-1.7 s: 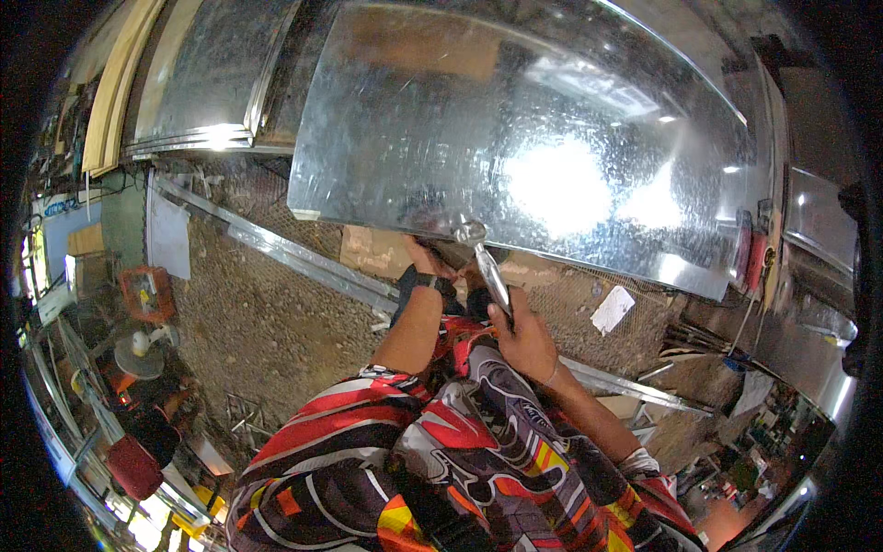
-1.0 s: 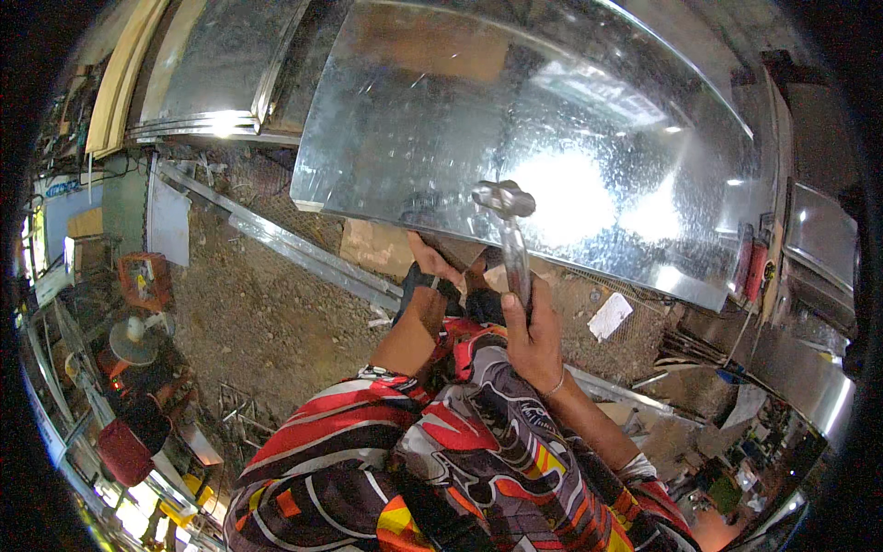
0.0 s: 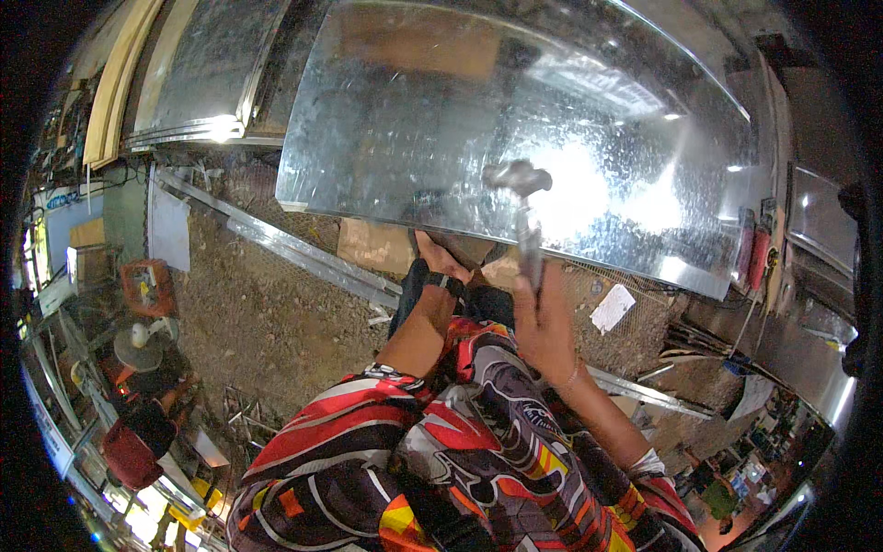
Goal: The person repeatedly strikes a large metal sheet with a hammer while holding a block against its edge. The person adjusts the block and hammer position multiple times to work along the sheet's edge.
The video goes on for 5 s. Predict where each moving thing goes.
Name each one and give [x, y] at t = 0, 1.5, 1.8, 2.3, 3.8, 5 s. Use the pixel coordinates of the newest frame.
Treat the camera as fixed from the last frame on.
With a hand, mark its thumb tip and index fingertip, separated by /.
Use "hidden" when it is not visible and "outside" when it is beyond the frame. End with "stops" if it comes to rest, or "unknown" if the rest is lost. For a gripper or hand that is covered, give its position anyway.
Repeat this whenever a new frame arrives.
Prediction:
steel ball-peen hammer: [528, 235] [517, 276] [544, 241] [532, 239] [565, 213] [565, 237]
dark brown block: [462, 248] [465, 268] [459, 259] [436, 225] [477, 227] [484, 234]
left hand: [418, 222]/[449, 206] [426, 237]/[452, 219] [421, 227]/[449, 208] [403, 214]/[429, 198] [436, 213]/[459, 202] [452, 222]/[475, 209]
right hand: [515, 283]/[524, 277] [529, 310]/[537, 300] [536, 288]/[545, 270] [539, 278]/[541, 266] [551, 255]/[559, 248] [572, 263]/[573, 261]

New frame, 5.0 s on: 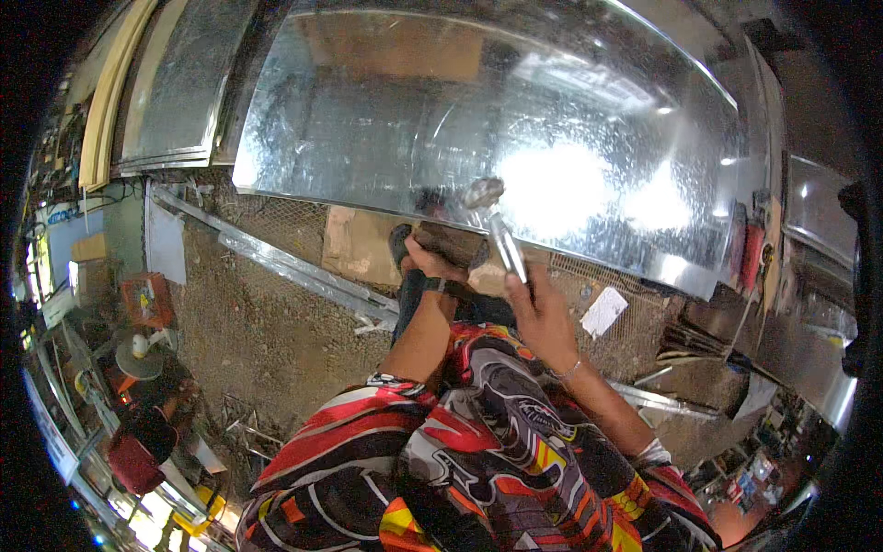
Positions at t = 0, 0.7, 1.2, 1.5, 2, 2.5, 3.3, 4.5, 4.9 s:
steel ball-peen hammer: [508, 246] [544, 246] [502, 249] [519, 220] [520, 208] [519, 206] [484, 217] [427, 233] [432, 209]
dark brown block: [447, 243] [463, 247] [448, 237] [449, 242] [436, 232] [430, 232] [423, 234] [403, 227] [396, 225]
left hand: [414, 232]/[437, 218] [427, 226]/[453, 213] [409, 225]/[433, 210] [407, 226]/[430, 216] [396, 216]/[420, 203] [393, 215]/[418, 201] [386, 224]/[412, 208] [360, 215]/[386, 198] [354, 213]/[382, 195]
right hand: [513, 273]/[520, 270] [532, 286]/[540, 280] [507, 278]/[519, 268] [515, 267]/[519, 266] [510, 252]/[512, 254] [507, 246]/[513, 253] [484, 250]/[493, 255] [433, 255]/[453, 238] [425, 246]/[442, 246]

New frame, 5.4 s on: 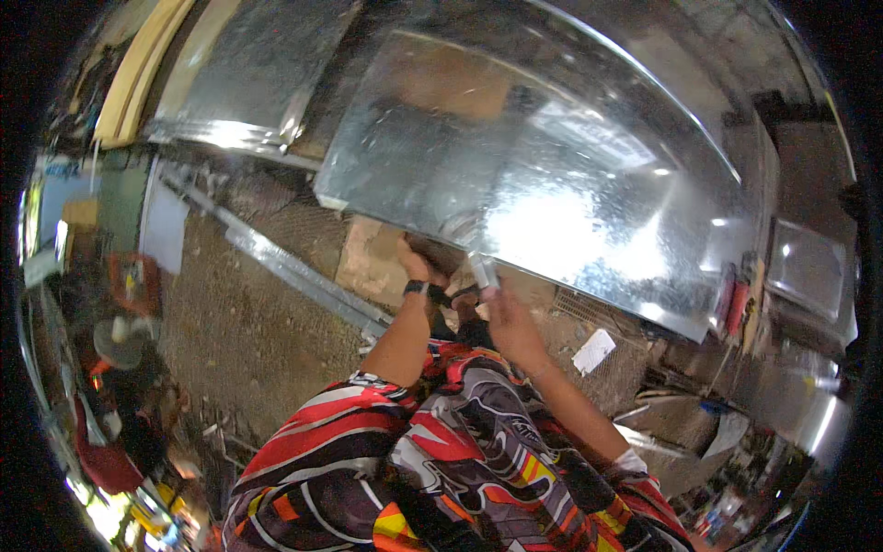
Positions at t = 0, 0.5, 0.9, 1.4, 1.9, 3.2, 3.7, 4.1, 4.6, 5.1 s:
steel ball-peen hammer: [481, 270] [522, 349] [522, 402] [522, 361] [576, 374] [651, 266] [664, 235] [608, 222] [592, 195] [604, 192]
dark brown block: [435, 253] [354, 303] hidden hidden hidden [514, 307] [526, 247] [517, 243] [516, 232] [524, 238]
left hand: [394, 236]/[421, 225] [386, 251]/[400, 259] [553, 315]/[538, 315] [575, 344]/[559, 338] [581, 328]/[568, 322] [486, 289]/[488, 283] [496, 250]/[507, 233] [490, 237]/[500, 223] [483, 218]/[500, 209] [492, 223]/[512, 217]
right hand: [488, 292]/[496, 289] [519, 373]/[528, 364] [510, 395]/[504, 398] [509, 370]/[503, 371] [567, 376]/[564, 378] [650, 294]/[641, 278] [675, 266]/[659, 254] [622, 251]/[612, 232] [596, 229]/[590, 220] [602, 231]/[600, 219]

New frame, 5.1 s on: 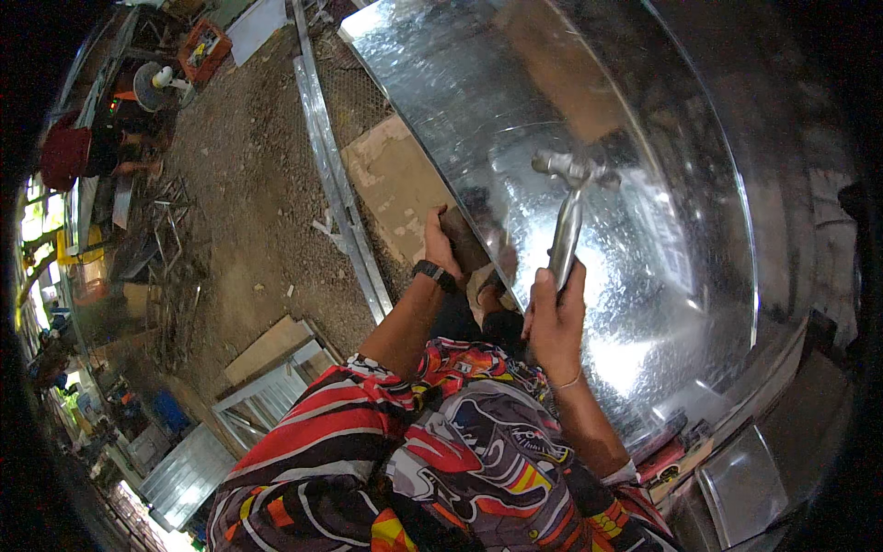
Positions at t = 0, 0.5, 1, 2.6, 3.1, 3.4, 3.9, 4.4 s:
steel ball-peen hammer: [566, 237] [547, 264] [536, 286] [554, 303] [559, 301] [535, 322] [550, 323] [557, 342]
dark brown block: [464, 240] [468, 247] [475, 261] [480, 283] [475, 270] [494, 290] [491, 294] [496, 308]
left hand: [439, 205]/[466, 212] [445, 209]/[473, 215] [452, 226]/[474, 232] [455, 253]/[473, 253] [452, 237]/[475, 244] [470, 259]/[487, 258] [465, 264]/[487, 261] [472, 276]/[484, 272]
right hand: [530, 276]/[546, 266] [517, 299]/[537, 281] [521, 318]/[536, 300] [542, 336]/[549, 314] [549, 335]/[556, 312] [533, 354]/[545, 332] [544, 353]/[553, 335] [551, 369]/[561, 348]

